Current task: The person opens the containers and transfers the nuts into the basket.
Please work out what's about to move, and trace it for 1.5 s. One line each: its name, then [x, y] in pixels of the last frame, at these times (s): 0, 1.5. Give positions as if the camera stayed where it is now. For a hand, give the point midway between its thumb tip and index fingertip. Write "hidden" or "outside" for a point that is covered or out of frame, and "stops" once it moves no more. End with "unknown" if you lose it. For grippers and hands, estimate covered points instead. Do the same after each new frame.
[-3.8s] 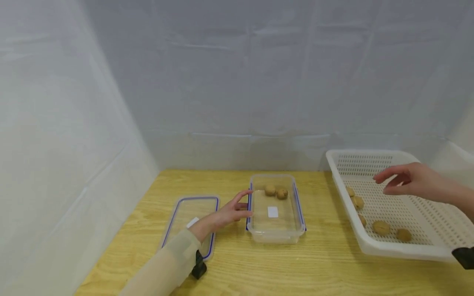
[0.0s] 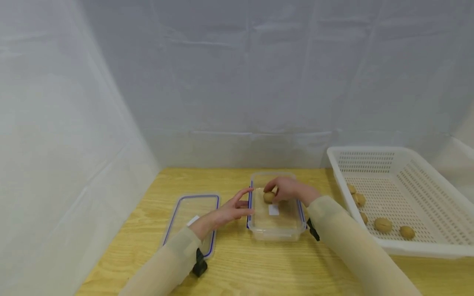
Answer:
oval light brown walnut: [269, 197] [273, 187]
right hand: [262, 196] [266, 186]

